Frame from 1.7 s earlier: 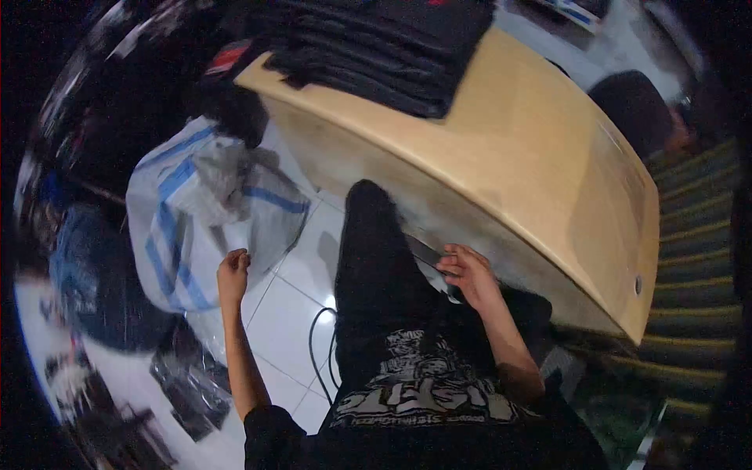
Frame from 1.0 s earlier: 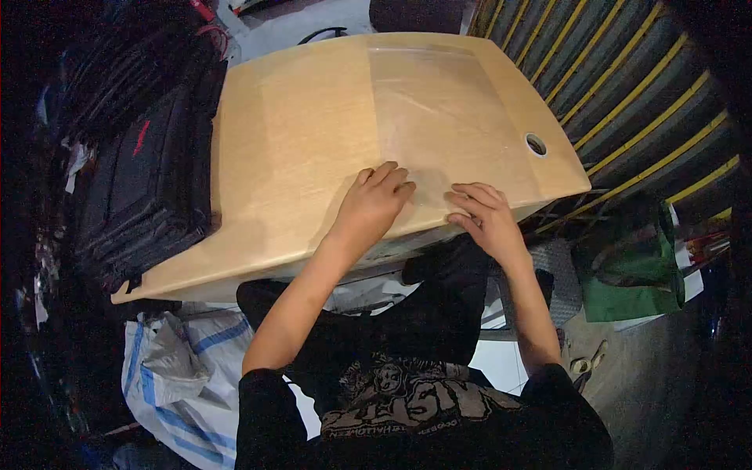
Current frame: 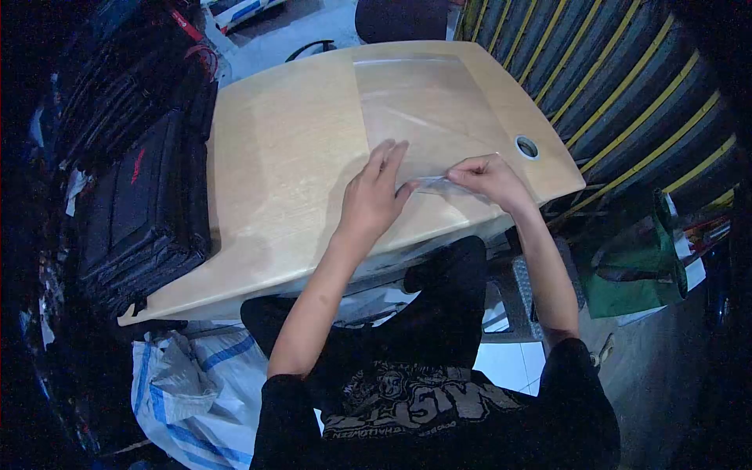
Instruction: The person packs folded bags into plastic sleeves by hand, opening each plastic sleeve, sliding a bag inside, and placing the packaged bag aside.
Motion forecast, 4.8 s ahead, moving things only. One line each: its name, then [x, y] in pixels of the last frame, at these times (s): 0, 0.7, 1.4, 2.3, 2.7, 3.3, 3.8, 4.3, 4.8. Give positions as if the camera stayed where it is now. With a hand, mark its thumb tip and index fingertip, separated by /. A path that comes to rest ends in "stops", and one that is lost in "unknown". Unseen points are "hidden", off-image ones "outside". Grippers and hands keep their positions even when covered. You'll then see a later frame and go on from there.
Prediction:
clear plastic sleeve: [425, 127] [457, 132] [456, 136] [484, 125] [326, 187] [294, 139] [298, 142] [281, 157] [275, 207]
left hand: [411, 184]/[405, 146] [393, 186]/[401, 175] [417, 51]/[415, 45] [323, 163]/[330, 155] [252, 280]/[260, 281] [282, 186]/[286, 186] [279, 209]/[285, 205] [298, 211]/[295, 199] [209, 110]/[227, 106]
right hand: [453, 181]/[452, 176] [520, 58]/[511, 58] [591, 177]/[589, 175] outside [352, 20]/[345, 17] [293, 190]/[294, 173] [291, 171]/[291, 169] [249, 179]/[251, 172] [329, 340]/[319, 328]

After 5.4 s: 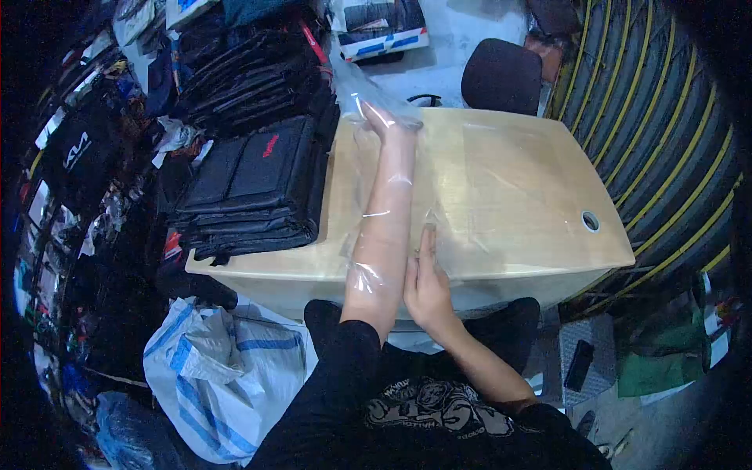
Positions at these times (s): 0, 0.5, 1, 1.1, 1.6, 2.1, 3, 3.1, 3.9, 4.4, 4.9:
clear plastic sleeve: [399, 200] [422, 198] [420, 196] [420, 194] [408, 217] [402, 209] [415, 184] [401, 188] [364, 182] stops
black ViewSonic bag: [241, 168] [241, 168] [241, 168] [241, 168] [241, 168] [241, 168] [241, 168] [241, 168] [244, 175] [255, 201] [209, 222]
right hand: [414, 257]/[433, 221] [443, 153]/[451, 138] [485, 123]/[473, 111] [460, 118]/[472, 108] [429, 160]/[439, 146] [409, 143]/[438, 125] [390, 152]/[421, 122] [398, 199]/[408, 169] [276, 214]/[265, 184] [279, 264]/[267, 236] [206, 181]/[204, 135]

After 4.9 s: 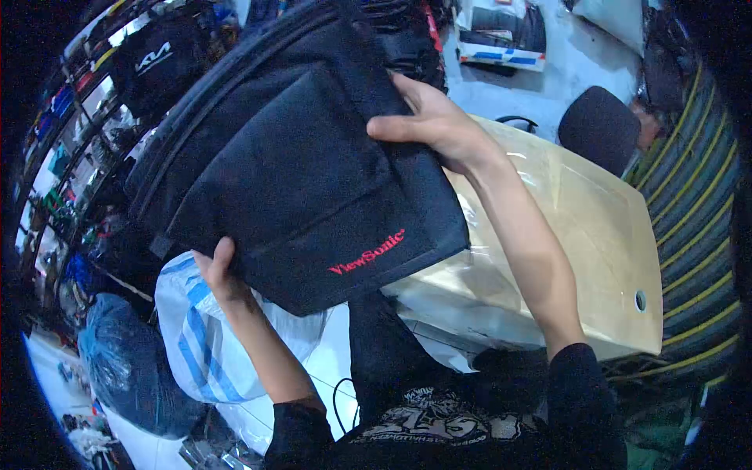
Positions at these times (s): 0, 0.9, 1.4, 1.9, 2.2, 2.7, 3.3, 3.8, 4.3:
clear plastic sleeve: [517, 200] [517, 200] [517, 200] [512, 215] [514, 218] [522, 221] [540, 220] [526, 216] [535, 233]
black ViewSonic bag: [300, 170] [412, 100] [613, 216] [586, 350] [522, 378] [545, 343] [558, 338] [534, 318] [508, 306]
left hand: [226, 238]/[208, 210] [449, 182]/[363, 117] [569, 242]/[569, 179] [484, 257]/[483, 251] [491, 252]/[491, 246] [501, 250]/[501, 246] [529, 277]/[531, 270] [509, 290]/[510, 282] [480, 283]/[485, 277]
right hand: [367, 131]/[354, 77] [417, 156]/[480, 72] [636, 204]/[657, 161] [593, 415]/[610, 340] [543, 423]/[541, 362] [545, 353]/[563, 310] [543, 311]/[588, 254] [559, 272]/[567, 257] [558, 372]/[543, 353]

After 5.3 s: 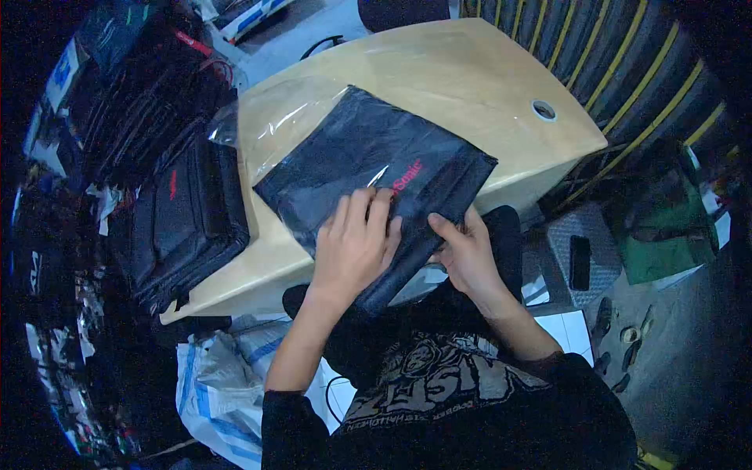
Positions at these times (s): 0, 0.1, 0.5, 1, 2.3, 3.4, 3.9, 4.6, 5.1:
clear plastic sleeve: [329, 164] [334, 164] [335, 156] [313, 155] [335, 176] [343, 185] [320, 184] [311, 181] [316, 173]
black ViewSonic bag: [376, 188] [381, 183] [392, 191] [390, 199] [348, 174] [321, 154] [310, 150] [295, 157] [297, 149]
left hand: [389, 218]/[387, 191] [409, 190]/[412, 158] [454, 117]/[453, 111] [429, 106]/[432, 97] [431, 222]/[431, 210] [444, 291]/[445, 269] [327, 313]/[295, 293] [316, 307]/[324, 299] [280, 306]/[299, 292]
right hand: [433, 215]/[436, 195] [431, 215]/[435, 194] [441, 213]/[446, 178] [435, 193]/[444, 149] [434, 165]/[414, 175] [359, 160]/[342, 169] [336, 158]/[322, 161] [310, 191]/[309, 202] [330, 225]/[324, 220]

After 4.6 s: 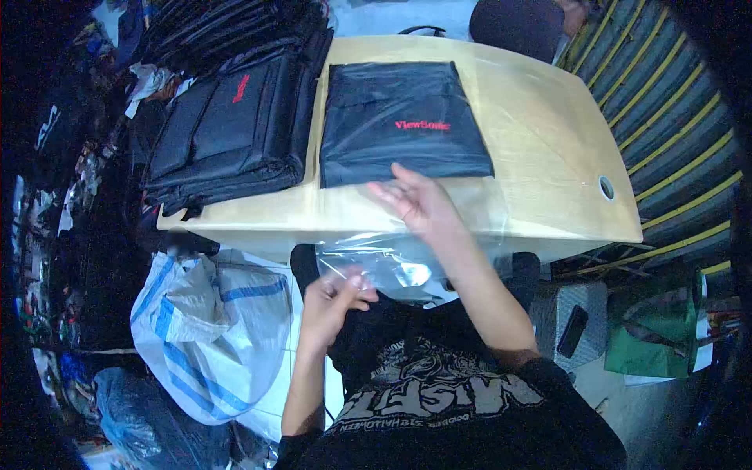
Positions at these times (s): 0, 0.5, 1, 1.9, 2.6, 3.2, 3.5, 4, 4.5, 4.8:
clear plastic sleeve: [408, 153] [415, 147] [419, 149] [413, 198] [273, 398] [171, 394] [217, 409] [317, 428] outside outside
black ViewSonic bag: [402, 122] [408, 116] [417, 117] [410, 166] [302, 313] [150, 378] [204, 417] [320, 425] outside outside
left hand: [356, 279]/[362, 273] [318, 264]/[337, 256] [339, 247]/[347, 250] [334, 237]/[347, 251] [192, 372]/[216, 348] [120, 437]/[122, 418] [227, 450]/[229, 440] [307, 444]/[309, 442] outside [275, 457]/[278, 459]
right hand: [399, 161]/[384, 171] [409, 203]/[398, 195] [509, 225]/[506, 233] [518, 257]/[504, 257] [611, 252]/[588, 211] [175, 191]/[170, 239] [278, 223]/[270, 235] [313, 239]/[310, 235] [303, 255]/[300, 247] [327, 258]/[322, 247]

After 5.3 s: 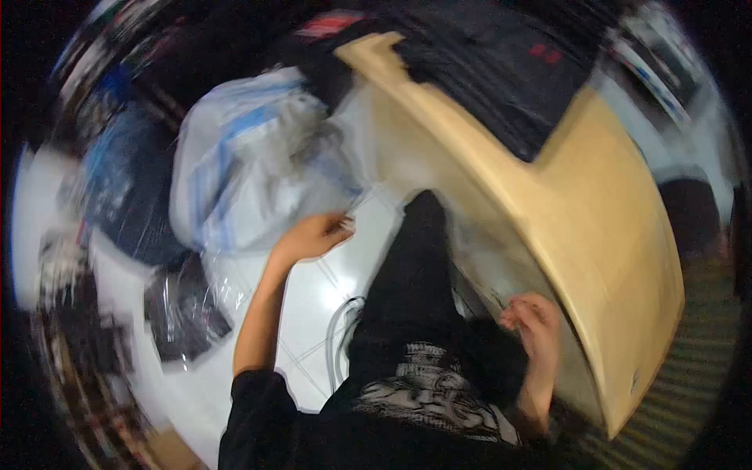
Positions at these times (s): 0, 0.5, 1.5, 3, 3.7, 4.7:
clear plastic sleeve: [690, 316] [690, 316] [682, 424] [642, 244] [647, 256] [623, 249]
left hand: [351, 232]/[351, 222] [603, 345]/[623, 335] [640, 333]/[642, 328] [603, 217]/[582, 184] [600, 302]/[605, 292] [663, 154]/[667, 185]
right hand: [520, 301]/[510, 298] [596, 377]/[618, 364] unknown

